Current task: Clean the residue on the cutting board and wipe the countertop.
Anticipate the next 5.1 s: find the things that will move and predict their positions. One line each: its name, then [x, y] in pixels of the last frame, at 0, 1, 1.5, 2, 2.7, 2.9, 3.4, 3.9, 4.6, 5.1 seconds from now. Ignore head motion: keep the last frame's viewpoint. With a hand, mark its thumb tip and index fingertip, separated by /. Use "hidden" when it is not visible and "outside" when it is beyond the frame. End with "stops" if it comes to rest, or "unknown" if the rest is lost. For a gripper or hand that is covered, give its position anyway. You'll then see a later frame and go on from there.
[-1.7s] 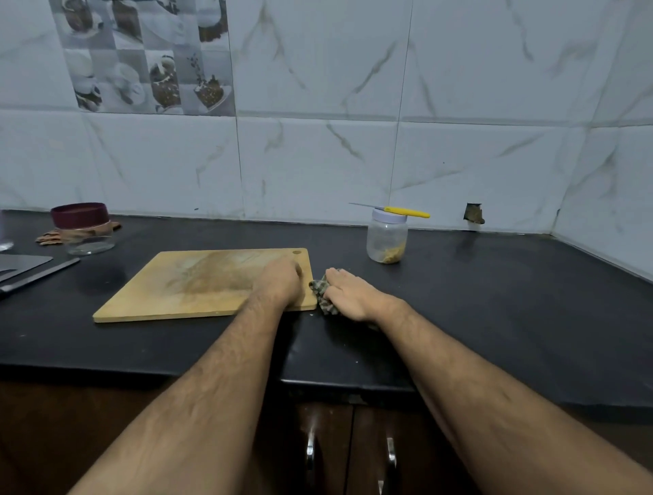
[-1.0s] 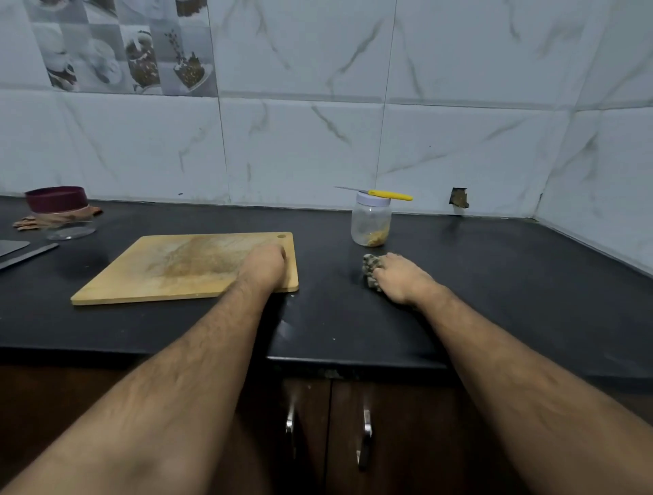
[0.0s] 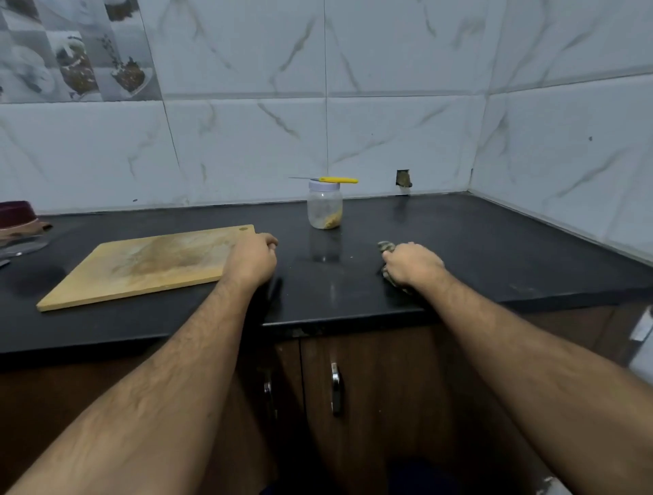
checkered cloth: [389, 261] [354, 223] [371, 251] [320, 247] [347, 222] [372, 220] [432, 253] [389, 252] [463, 312] [439, 275]
left hand: [266, 244]/[272, 242] [268, 247]/[278, 239] [298, 241]/[306, 235] [305, 236]/[311, 236] [329, 224]/[331, 228] [330, 225]/[332, 229] [356, 238]/[360, 237] [349, 239]/[349, 238] [378, 247]/[378, 245] [380, 234]/[379, 235]
right hand: [385, 267]/[395, 267] [357, 230]/[364, 235] [373, 246]/[391, 243] [319, 249]/[318, 239] [346, 225]/[354, 215] [374, 225]/[382, 215] [442, 251]/[441, 251] [388, 252]/[398, 239] [413, 273]/[414, 270] [403, 262]/[396, 251]

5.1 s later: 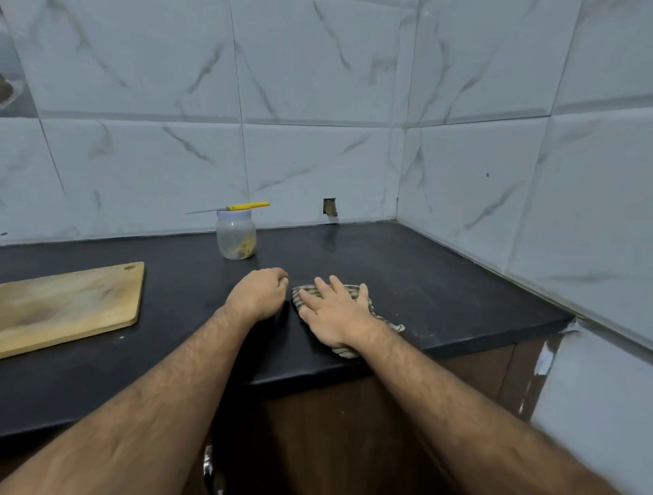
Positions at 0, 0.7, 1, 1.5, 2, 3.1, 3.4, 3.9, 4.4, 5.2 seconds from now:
checkered cloth: [345, 316] [335, 252] [376, 265] [401, 330] [370, 269] [448, 299] [483, 295] [421, 350] [449, 412] [391, 328]
left hand: [281, 274]/[285, 273] [310, 229]/[301, 240] [339, 246]/[326, 260] [360, 270]/[343, 281] [340, 249]/[329, 261] [421, 272]/[408, 289] [427, 278]/[412, 285] [387, 316]/[377, 306] [405, 339]/[401, 329] [380, 309]/[386, 294]
right hand: [304, 305]/[302, 290] [314, 244]/[315, 236] [352, 256]/[357, 248] [368, 310]/[368, 292] [343, 260]/[343, 250] [414, 284]/[414, 271] [466, 282]/[469, 273] [390, 324]/[385, 318] [461, 363]/[442, 358] [370, 243]/[365, 278]

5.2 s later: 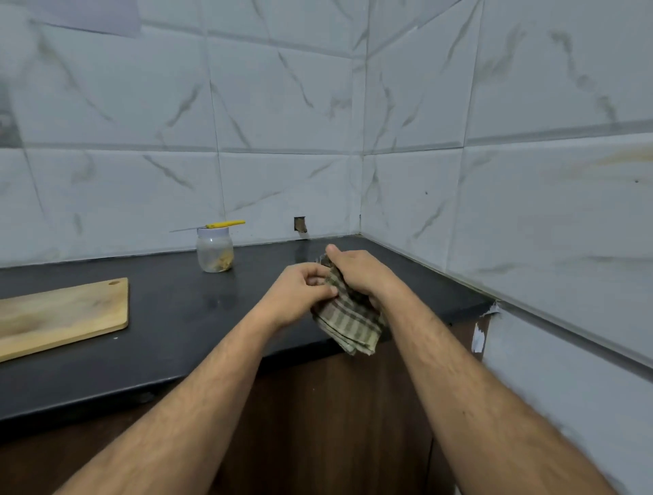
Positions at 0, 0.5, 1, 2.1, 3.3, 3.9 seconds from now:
checkered cloth: [348, 311] [305, 286] [276, 275] [271, 245] stops
wooden cutting board: [56, 315] [56, 315] [56, 315] [56, 315] [13, 328] [187, 299]
left hand: [337, 294]/[341, 283] [297, 267]/[296, 259] [266, 255]/[265, 261] [271, 255]/[262, 248] outside [92, 299]/[73, 308]
right hand: [328, 244]/[326, 273] [309, 273]/[302, 254] [287, 274]/[287, 277] [283, 240]/[283, 243] [91, 307]/[111, 292] [248, 288]/[259, 272]

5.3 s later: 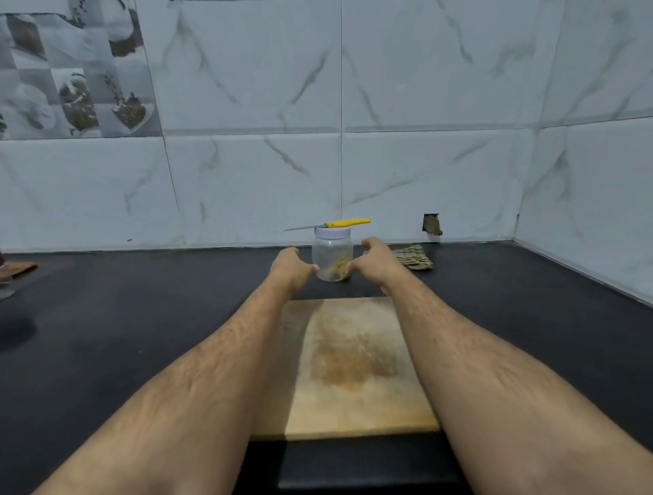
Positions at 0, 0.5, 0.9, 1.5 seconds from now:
clear jar with lilac lid: [333, 254] [331, 253] [339, 249] [348, 285]
yellow-handled knife: [335, 223] [335, 223] [342, 214] [357, 244]
left hand: [318, 267]/[294, 253] [323, 263]/[314, 244] [332, 261]/[324, 238] [334, 300]/[327, 269]
right hand: [350, 269]/[365, 243] [340, 265]/[347, 246] [350, 264]/[355, 243] [349, 307]/[361, 281]

